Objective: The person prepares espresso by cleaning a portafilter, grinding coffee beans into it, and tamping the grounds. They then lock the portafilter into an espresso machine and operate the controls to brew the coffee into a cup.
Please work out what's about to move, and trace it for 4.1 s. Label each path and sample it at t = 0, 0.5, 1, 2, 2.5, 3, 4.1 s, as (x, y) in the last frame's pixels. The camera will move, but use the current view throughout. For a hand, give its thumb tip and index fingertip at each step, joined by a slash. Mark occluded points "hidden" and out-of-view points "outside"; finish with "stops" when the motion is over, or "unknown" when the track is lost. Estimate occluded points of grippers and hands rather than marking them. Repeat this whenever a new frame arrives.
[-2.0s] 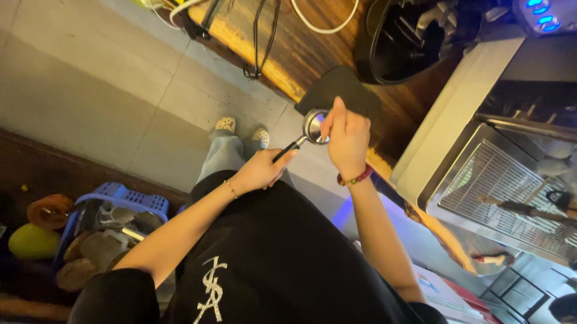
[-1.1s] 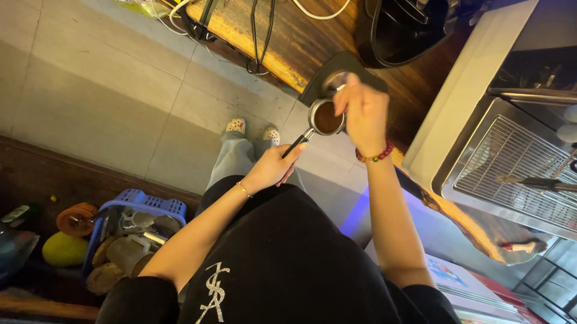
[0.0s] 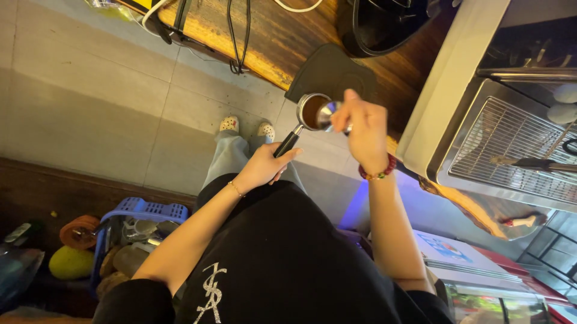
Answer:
steel coffee tamper: (332, 117) (314, 112) (318, 117) (311, 108) (309, 102) (318, 111) (343, 139)
right hand: (354, 95)/(342, 125) (328, 87)/(322, 111) (330, 120)/(354, 120) (314, 87)/(328, 127) (322, 75)/(323, 118) (349, 76)/(334, 113) (369, 128)/(350, 147)

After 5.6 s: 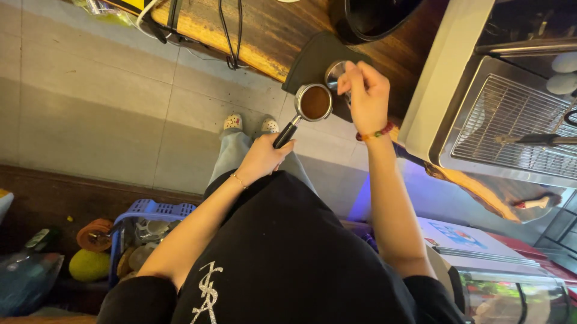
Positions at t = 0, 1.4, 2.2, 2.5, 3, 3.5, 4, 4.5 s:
black-handled portafilter: (302, 115) (301, 119) (301, 116) (303, 117) (305, 117) (304, 116) (300, 126) (425, 222)
steel coffee tamper: (339, 79) (317, 104) (318, 103) (307, 101) (308, 99) (317, 103) (322, 63) (322, 61)
left hand: (294, 143)/(282, 156) (293, 145)/(282, 157) (293, 143)/(283, 153) (292, 141)/(281, 151) (292, 144)/(279, 148) (292, 140)/(280, 148) (288, 156)/(271, 166) (401, 237)/(369, 244)
right hand: (351, 65)/(349, 89) (326, 110)/(337, 91) (329, 99)/(356, 98) (301, 80)/(314, 110) (313, 76)/(325, 110) (334, 70)/(326, 106) (336, 19)/(325, 48) (384, 198)/(375, 197)

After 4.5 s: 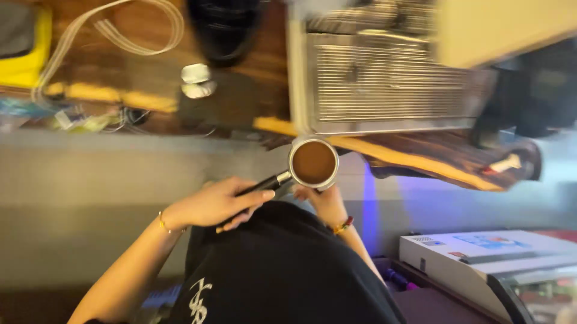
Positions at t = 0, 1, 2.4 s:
black-handled portafilter: (293, 174) (521, 74) outside
left hand: (270, 193)/(248, 213) (553, 53)/(540, 76) outside
right hand: (306, 186)/(299, 189) (551, 76)/(547, 63) outside

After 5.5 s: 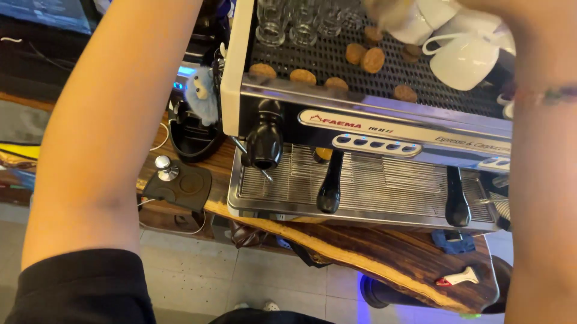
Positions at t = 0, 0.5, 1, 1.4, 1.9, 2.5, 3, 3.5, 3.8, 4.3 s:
small glass bottle: hidden hidden (211, 233) (392, 209) (427, 185) hidden hidden hidden (423, 182) (421, 183)

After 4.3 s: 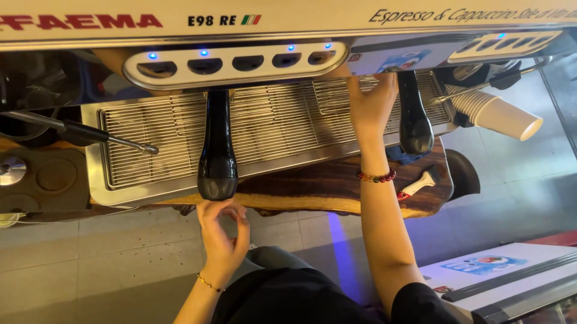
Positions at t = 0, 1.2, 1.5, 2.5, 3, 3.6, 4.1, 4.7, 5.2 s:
small glass bottle of coffee: hidden (174, 157) (156, 216) outside outside hidden hidden hidden hidden
left hand: (241, 215)/(229, 200) (188, 168)/(150, 144) (174, 228)/(130, 210) outside unknown
right hand: (351, 73)/(371, 66) outside outside outside outside unknown

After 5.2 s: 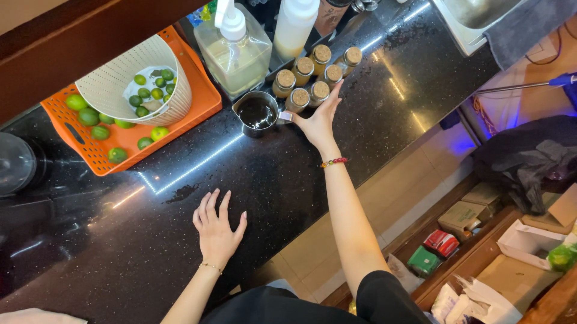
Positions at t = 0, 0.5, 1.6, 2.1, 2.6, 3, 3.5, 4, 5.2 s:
left hand: (244, 213)/(228, 192) (243, 214)/(227, 192) (244, 214)/(228, 193) (292, 235)/(302, 220) unknown
right hand: (287, 112)/(344, 79) (290, 117)/(338, 86) (345, 138)/(364, 123) outside outside outside outside outside outside

